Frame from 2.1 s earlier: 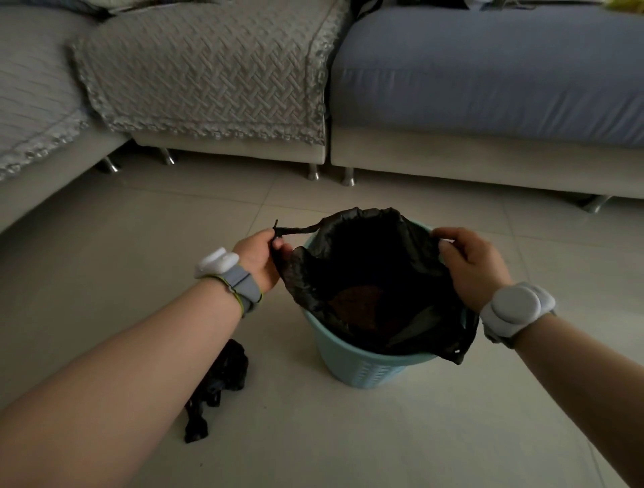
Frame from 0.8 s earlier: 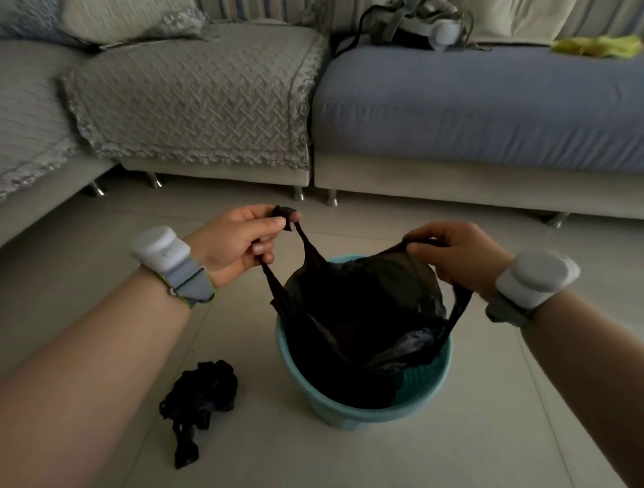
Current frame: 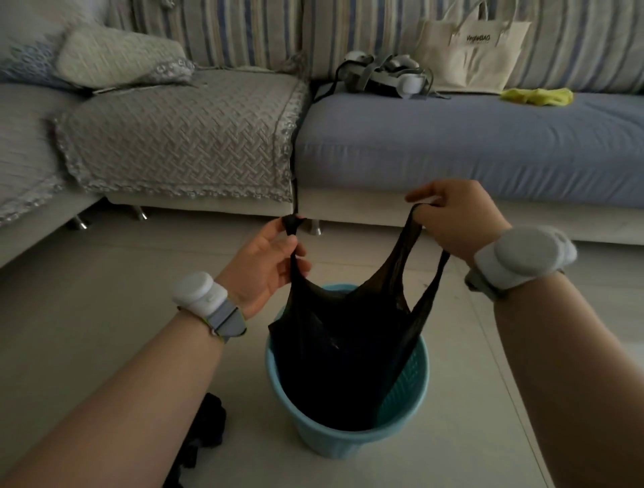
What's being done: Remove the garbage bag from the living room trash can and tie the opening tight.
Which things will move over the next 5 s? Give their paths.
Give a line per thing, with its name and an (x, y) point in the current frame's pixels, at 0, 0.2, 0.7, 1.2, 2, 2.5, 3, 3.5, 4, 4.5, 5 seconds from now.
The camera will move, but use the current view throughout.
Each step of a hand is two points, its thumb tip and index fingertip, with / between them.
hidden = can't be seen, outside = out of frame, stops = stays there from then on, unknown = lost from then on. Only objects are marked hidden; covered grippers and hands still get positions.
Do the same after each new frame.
filled black garbage bag: (342, 350) (338, 348) (331, 356) (329, 357) (326, 361) (327, 366) (329, 366) (332, 370) (336, 378) stops
left hand: (299, 237)/(306, 218) (308, 243)/(313, 214) (357, 257)/(353, 271) (326, 240)/(338, 263) (312, 257)/(324, 272) (327, 275)/(328, 283) (321, 299)/(332, 291) (290, 284)/(294, 304) (311, 332)/(301, 337) (304, 316)/(303, 325) (315, 294)/(323, 276)
right hand: (418, 204)/(404, 195) (413, 196)/(390, 173) (325, 235)/(312, 221) (336, 249)/(326, 250) (333, 252)/(336, 256) (325, 287)/(320, 274) (330, 275)/(326, 278) (374, 273)/(367, 279) (354, 318)/(362, 323) (358, 326)/(359, 315) (335, 282)/(327, 296)

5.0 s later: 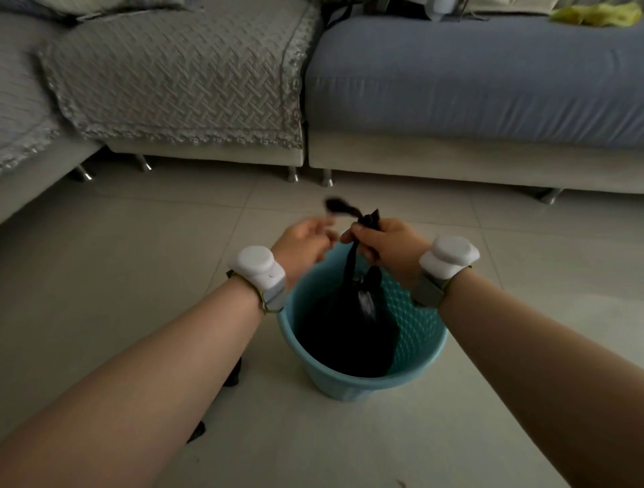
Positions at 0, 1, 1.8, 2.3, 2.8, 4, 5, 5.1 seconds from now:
left hand: (328, 240)/(337, 222) (360, 269)/(366, 294) (345, 249)/(352, 265) (346, 249)/(338, 254) (341, 268)/(327, 260) (343, 272)/(346, 266) (329, 273)/(323, 279) (342, 266)/(346, 274)
right hand: (351, 226)/(343, 241) (358, 224)/(350, 217) (371, 266)/(364, 256) (343, 267)/(346, 263) (353, 266)/(353, 262) (353, 273)/(356, 282) (373, 275)/(372, 273) (375, 274)/(372, 274)

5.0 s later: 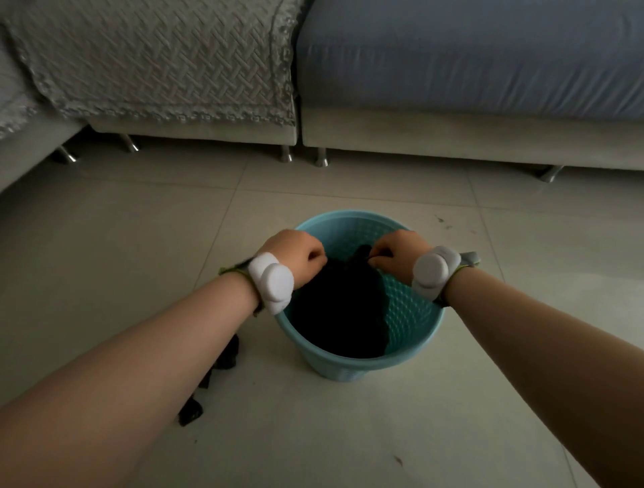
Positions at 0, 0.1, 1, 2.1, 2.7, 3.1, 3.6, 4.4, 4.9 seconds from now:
left hand: (324, 254)/(317, 260) (337, 246)/(341, 254) (336, 231)/(344, 245) (330, 239)/(337, 258) (327, 238)/(333, 256) (341, 256)/(333, 244) (333, 250)/(333, 242) (334, 248)/(335, 235) (341, 242)/(342, 233)
right hand: (369, 255)/(368, 253) (371, 254)/(368, 254) (363, 200)/(356, 201) (353, 252)/(355, 250) (344, 260)/(346, 254) (344, 252)/(350, 248) (340, 250)/(332, 244) (342, 247)/(338, 245) (349, 239)/(350, 241)

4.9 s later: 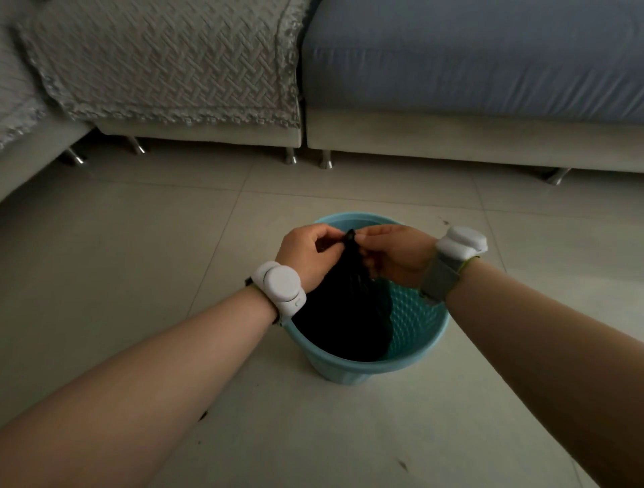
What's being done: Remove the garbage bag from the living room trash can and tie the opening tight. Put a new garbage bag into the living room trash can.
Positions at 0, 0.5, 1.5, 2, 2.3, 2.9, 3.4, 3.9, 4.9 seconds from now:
filled black garbage bag: (347, 307) (347, 310) (351, 314) (352, 225) (266, 152) (43, 304) (38, 357) (41, 334) (41, 334)
empty black garbage bag: hidden hidden hidden (226, 353) (226, 353) (226, 353) (226, 353) (227, 346) (237, 340)
left hand: (346, 245)/(347, 235) (348, 245)/(340, 251) (359, 272)/(347, 256) (335, 106)/(330, 108) outside outside (4, 320)/outside (159, 365)/(159, 335) (200, 369)/(186, 305)
right hand: (353, 241)/(355, 244) (360, 249)/(353, 245) (363, 252)/(359, 248) (367, 192)/(379, 148) (293, 123)/(304, 57) (71, 300)/(56, 243) (58, 351)/(52, 303) (181, 347)/(183, 318) (190, 326)/(174, 311)

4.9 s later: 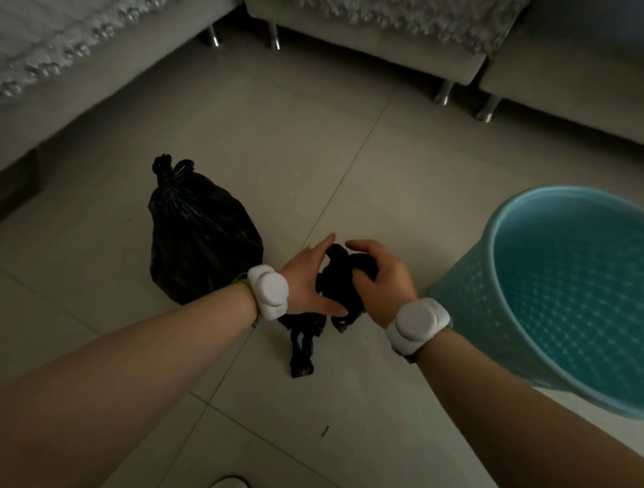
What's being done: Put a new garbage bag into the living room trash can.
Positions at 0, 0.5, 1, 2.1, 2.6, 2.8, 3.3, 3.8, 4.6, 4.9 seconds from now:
empty black garbage bag: (344, 282) (387, 153) (587, 136) (554, 181) (564, 205) (547, 203) (555, 211) (570, 206) (518, 252) (517, 244)
left hand: (351, 310)/(338, 235) (437, 91)/(449, 88) outside outside/(641, 75) (624, 125)/(627, 133) (618, 103)/outside outside outside (619, 158)/(583, 182) (591, 161)/(575, 160)
right hand: (356, 263)/(343, 241) (521, 115)/(524, 65) outside outside outside outside outside outside outside outside

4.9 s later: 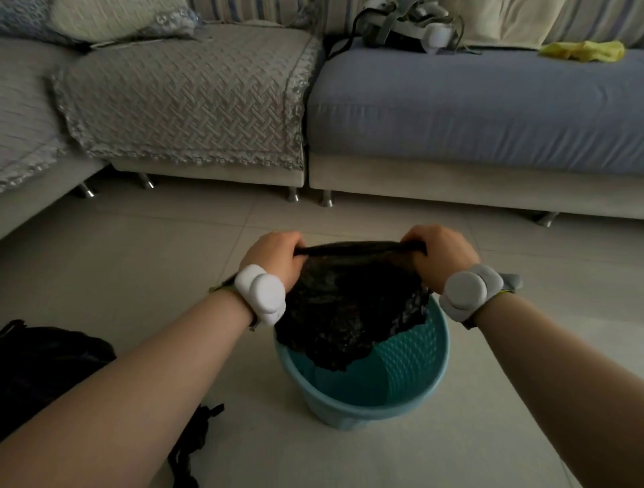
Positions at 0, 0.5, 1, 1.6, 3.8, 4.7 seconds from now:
empty black garbage bag: (350, 298) (355, 307) (350, 312) (345, 304) (352, 320) (367, 315)
left hand: (306, 246)/(303, 246) (303, 283)/(311, 287) (319, 278)/(327, 285) (301, 254)/(301, 262) (297, 276)/(298, 283) (436, 388)/(417, 371)
right hand: (412, 245)/(399, 242) (405, 292)/(398, 298) (398, 267)/(389, 272) (410, 259)/(410, 273) (417, 283)/(418, 282) (471, 351)/(466, 351)

